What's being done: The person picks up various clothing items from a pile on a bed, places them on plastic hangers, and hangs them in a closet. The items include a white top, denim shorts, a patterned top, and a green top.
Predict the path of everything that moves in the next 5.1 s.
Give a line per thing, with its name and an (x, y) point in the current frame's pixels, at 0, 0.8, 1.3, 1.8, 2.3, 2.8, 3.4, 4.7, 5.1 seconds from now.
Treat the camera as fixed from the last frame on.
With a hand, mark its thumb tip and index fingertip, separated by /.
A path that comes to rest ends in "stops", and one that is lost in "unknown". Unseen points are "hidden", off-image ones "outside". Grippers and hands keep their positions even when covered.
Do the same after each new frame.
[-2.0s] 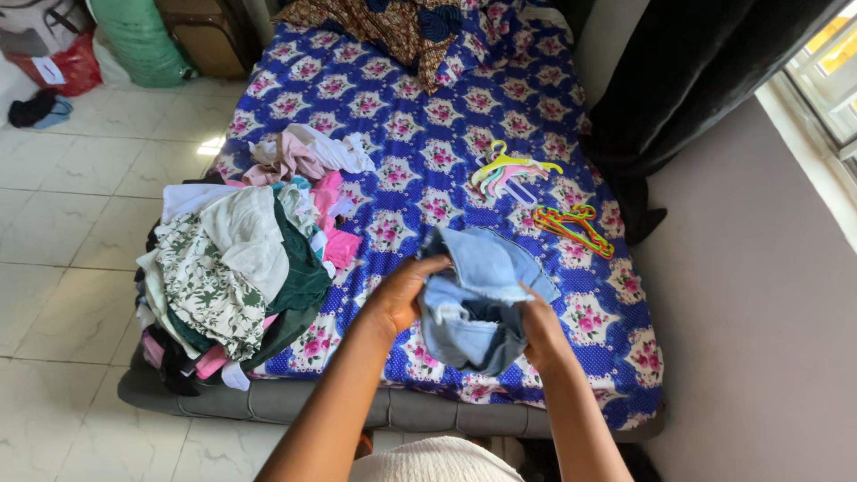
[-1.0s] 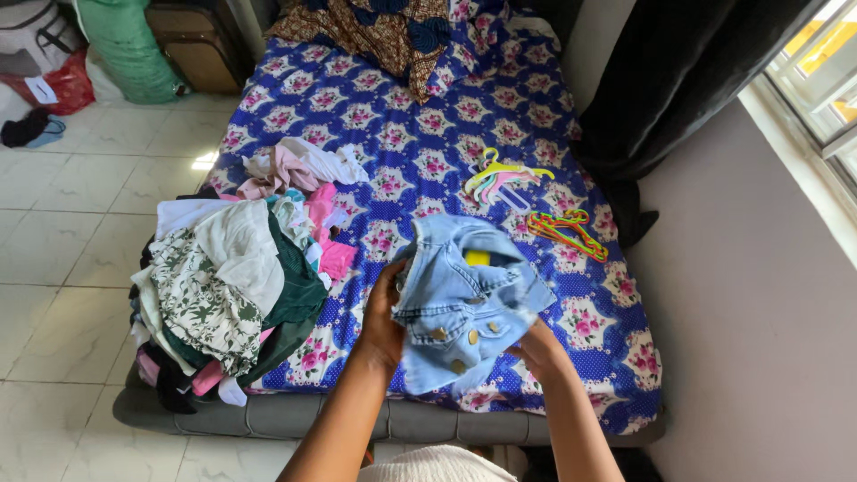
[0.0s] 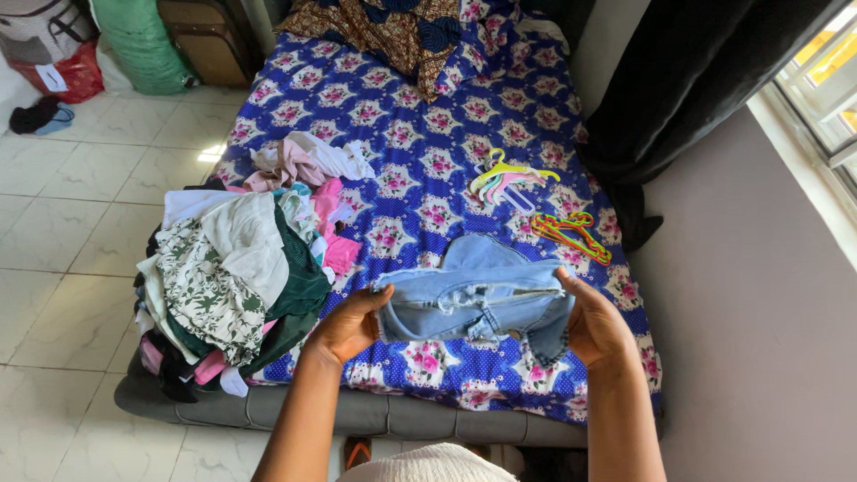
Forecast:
denim vest with buttons: (475, 305) (504, 307) (444, 300) (471, 335) (467, 328) (465, 322) (412, 323) (381, 338) (381, 329)
denim skirt with elastic waist: (485, 254) (485, 254) (485, 254) (485, 254) (485, 254) (485, 254) (485, 254) (498, 258) (465, 277)
blue plastic hanger: hidden hidden hidden hidden hidden hidden (467, 327) (463, 332) (475, 300)
left hand: (387, 288)/(404, 287) (468, 297)/(470, 290) (426, 272)/(429, 265) (404, 264)/(397, 252) (429, 290)/(434, 274) (425, 270)/(418, 261) (399, 287)/(425, 293) (368, 304)/(388, 306) (363, 297)/(383, 300)
right hand: (564, 272)/(545, 276) (509, 289)/(538, 255) (537, 282)/(547, 263) (480, 291)/(479, 281) (491, 288)/(485, 286) (462, 294)/(472, 289) (390, 380)/(392, 357) (469, 337)/(470, 328) (489, 308)/(480, 307)

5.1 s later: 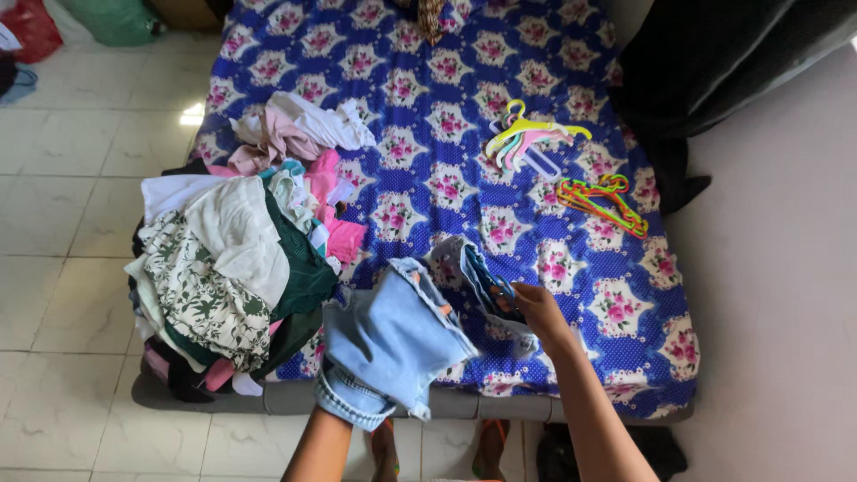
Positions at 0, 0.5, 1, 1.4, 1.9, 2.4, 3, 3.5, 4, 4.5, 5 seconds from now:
denim vest with buttons: (388, 341) (417, 337) (396, 340) (405, 351) (429, 366) (445, 360) (481, 330) (438, 329) (451, 358) (424, 319) (474, 361)
denim skirt with elastic waist: (485, 288) (475, 419) (402, 271) (431, 277) (445, 281) (502, 433) (486, 319) (498, 459) hidden hidden hidden
blue plastic hanger: (493, 288) hidden hidden hidden hidden hidden hidden (372, 322) (414, 323) (489, 321) (522, 301)
left hand: (366, 305)/(389, 307) (408, 294)/(427, 298) (363, 277)/(383, 275) (395, 312)/(412, 313) (430, 341)/(439, 344) (444, 368)/(451, 371) (411, 359)/(429, 353) (374, 298)/(380, 290) (383, 308)/(407, 292) (452, 338)/(462, 306) (392, 295)/(385, 295)
right hand: (509, 297)/(498, 294) (452, 333)/(456, 318) (491, 354)/(465, 351) (492, 340)/(490, 315) (465, 274)/(456, 300) (481, 264)/(483, 249) (540, 235)/(536, 237) (511, 322)/(499, 318) (519, 318)/(522, 307) (472, 323)/(477, 294) (513, 313)/(514, 300)

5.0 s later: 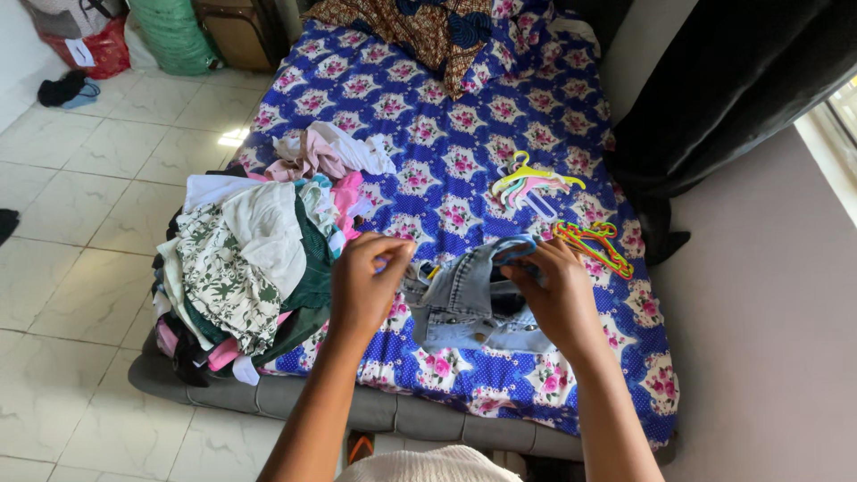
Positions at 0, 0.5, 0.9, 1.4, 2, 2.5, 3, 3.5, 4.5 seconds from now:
denim vest with buttons: (471, 305) (480, 309) (483, 307) (449, 310) (460, 290) (455, 312) (455, 299) (453, 286) (436, 319)
blue plastic hanger: (510, 254) (508, 303) (501, 299) (475, 287) (494, 298) (478, 307) (477, 310) (476, 316) (462, 303)
left hand: (414, 245)/(408, 251) (468, 287)/(466, 286) (462, 236)/(455, 242) (411, 250)/(402, 251) (416, 248)/(416, 233) (432, 272)/(422, 245) (443, 291)/(436, 254) (441, 271)/(414, 260) (393, 294)/(384, 266)
right hand: (504, 269)/(505, 259) (508, 304)/(503, 291) (494, 310)/(503, 298) (484, 299)/(498, 284) (489, 308)/(489, 287) (466, 325)/(484, 298) (466, 324)/(484, 303) (470, 326)/(479, 301) (475, 312)/(481, 290)

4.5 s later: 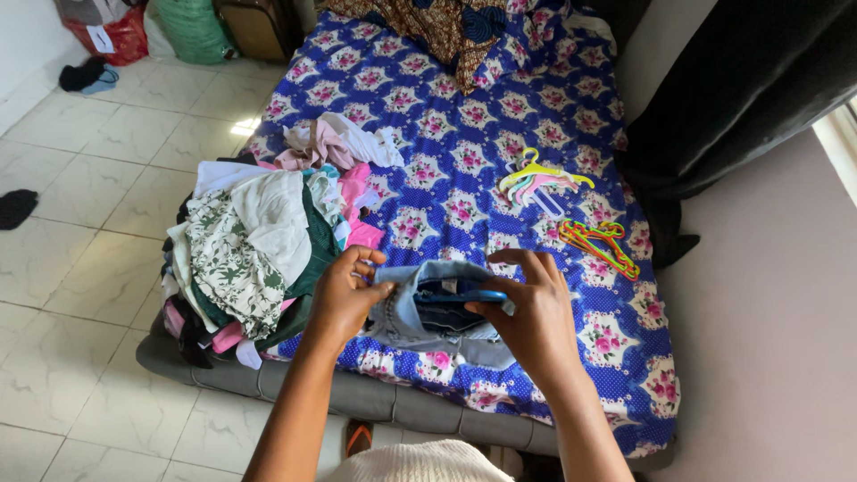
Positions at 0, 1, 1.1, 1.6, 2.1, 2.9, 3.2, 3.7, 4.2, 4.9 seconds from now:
denim vest with buttons: (435, 312) (484, 308) (486, 308) (484, 305) (503, 305) (467, 315) (484, 290) (489, 292) (473, 297) (481, 285)
blue plastic hanger: (462, 296) (491, 278) (492, 276) (499, 276) (491, 263) (473, 282) (455, 275) (473, 278) (464, 272) (519, 237)
left hand: (394, 287)/(386, 258) (467, 287)/(461, 264) (469, 290)/(466, 268) (462, 266)/(460, 255) (465, 273)/(469, 263) (451, 285)/(453, 275) (436, 285)/(431, 276) (449, 286)/(445, 276) (450, 279)/(444, 270) (400, 271)/(394, 245)
right hand: (474, 305)/(481, 283) (489, 291)/(497, 271) (489, 290)/(497, 269) (489, 291)/(498, 266) (538, 271)/(542, 241) (503, 277)/(500, 280) (527, 253)/(529, 253) (546, 244)/(538, 256) (525, 267)/(531, 257) (527, 254)/(532, 231)

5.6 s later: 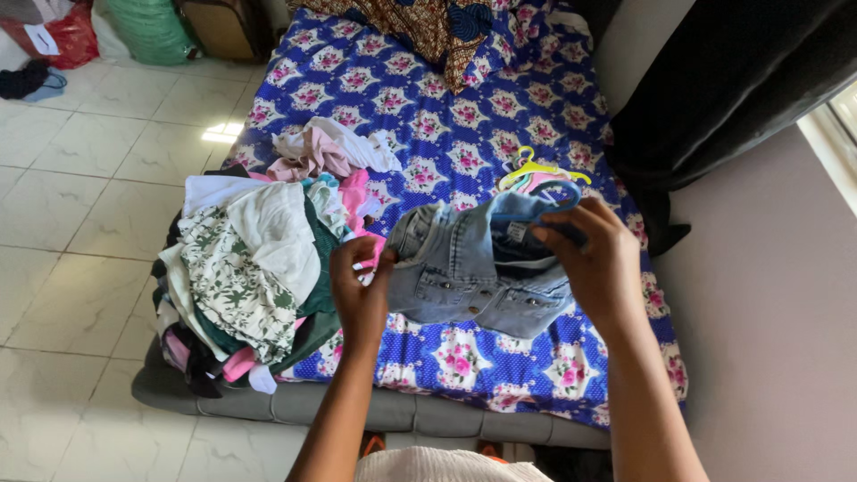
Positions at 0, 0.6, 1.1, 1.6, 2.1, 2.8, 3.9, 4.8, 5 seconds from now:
denim vest with buttons: (479, 268) (450, 246) (454, 259) (520, 262) (501, 322) outside hidden hidden hidden
blue plastic hanger: (542, 208) (518, 196) (477, 209) (496, 229) (461, 300) outside hidden hidden hidden
left hand: (390, 255)/(373, 242) (380, 283)/(379, 279) (429, 255)/(385, 189) (506, 241)/(494, 222) (470, 303)/(462, 304) outside unknown
right hand: (537, 234)/(547, 219) (514, 221)/(524, 204) (487, 231)/(496, 212) (508, 245)/(506, 219) (478, 302)/(462, 282) outside unknown

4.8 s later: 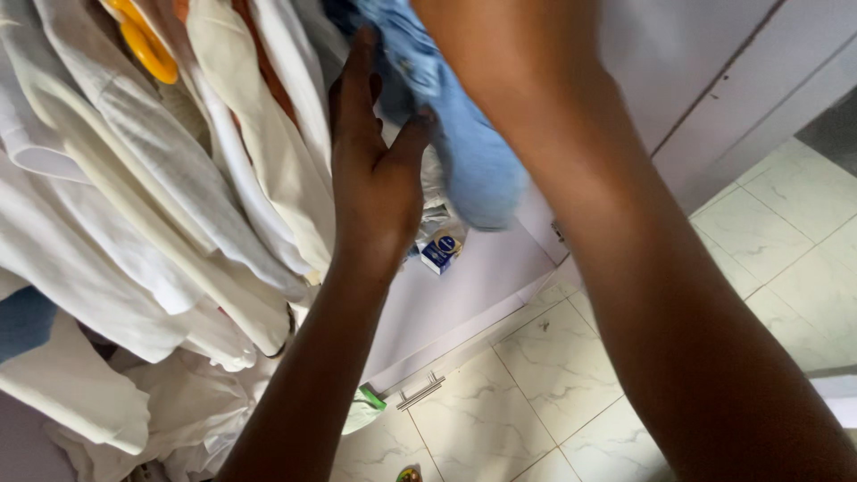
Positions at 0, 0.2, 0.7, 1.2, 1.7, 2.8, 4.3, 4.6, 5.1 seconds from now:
denim vest with buttons: (468, 170) (405, 106) (367, 97) (418, 130) (418, 130) hidden hidden hidden hidden
left hand: (427, 120)/(366, 40) (407, 125)/(341, 41) (436, 199)/(359, 130) (505, 328)/(449, 255) (644, 458)/(597, 375) outside outside outside outside

